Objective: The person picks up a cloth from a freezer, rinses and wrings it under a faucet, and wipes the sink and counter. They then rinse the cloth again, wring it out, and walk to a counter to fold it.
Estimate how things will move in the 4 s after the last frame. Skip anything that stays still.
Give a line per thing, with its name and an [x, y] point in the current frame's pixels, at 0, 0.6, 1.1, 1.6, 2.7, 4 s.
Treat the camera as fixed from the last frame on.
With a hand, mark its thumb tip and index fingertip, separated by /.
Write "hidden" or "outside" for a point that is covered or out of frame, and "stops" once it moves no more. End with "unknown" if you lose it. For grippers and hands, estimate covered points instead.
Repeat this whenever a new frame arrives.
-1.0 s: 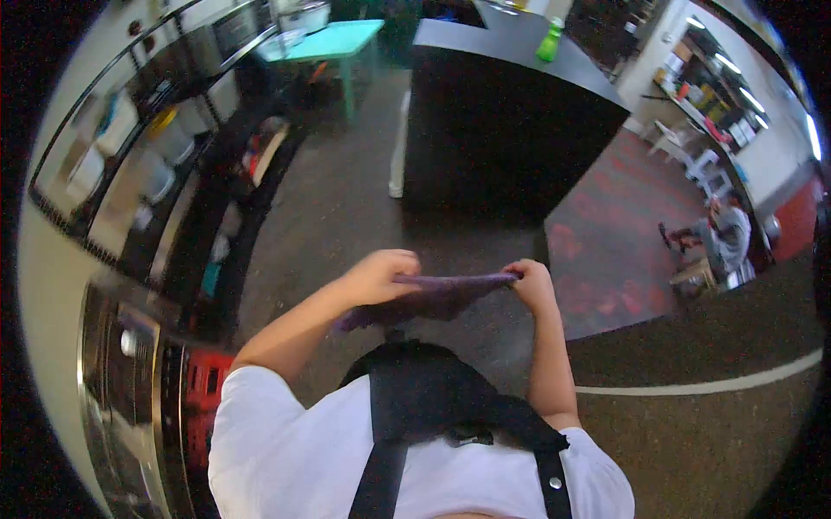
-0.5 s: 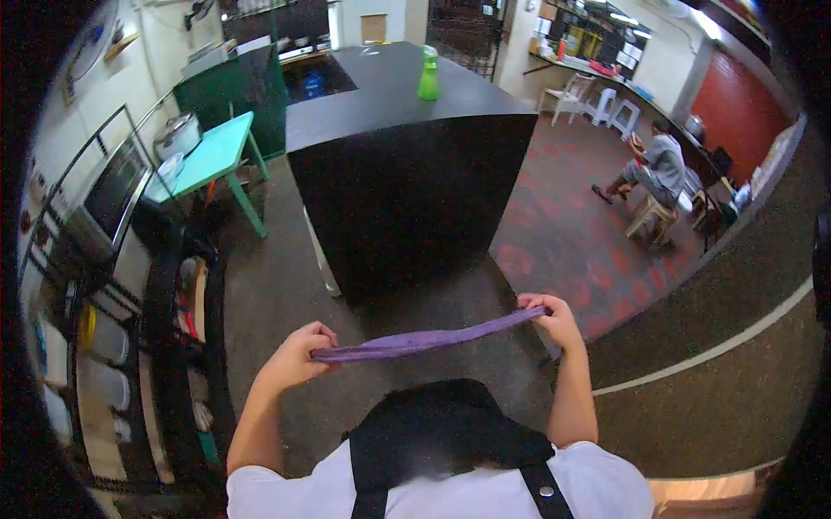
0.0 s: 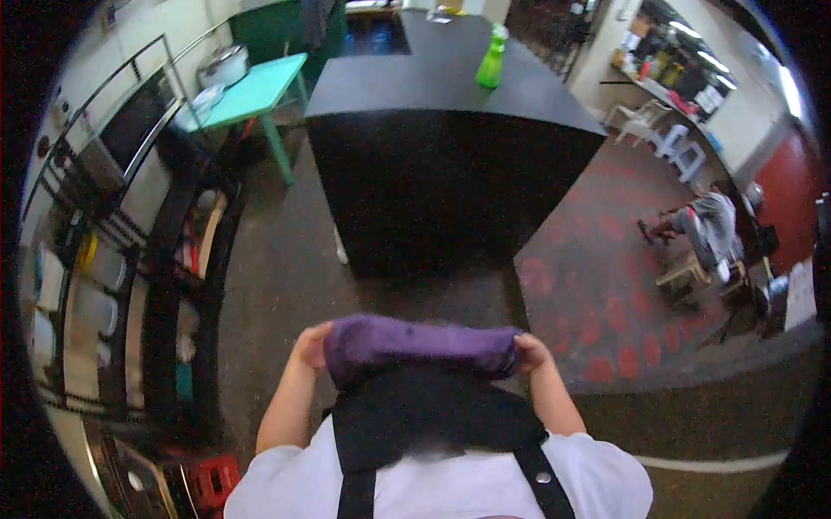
purple cloth: [421, 346] [409, 220] [237, 248] [162, 219] [219, 65] [320, 28]
left hand: [329, 317]/[359, 319] [294, 232]/[285, 226] [151, 281]/[152, 282] [114, 271]/[111, 261] [219, 59]/[220, 58] [318, 36]/[320, 31]
right hand: [519, 325]/[494, 325] [498, 150]/[503, 144] [315, 153]/[307, 143] [222, 135]/[225, 129] [220, 53]/[218, 51] [320, 22]/[324, 22]

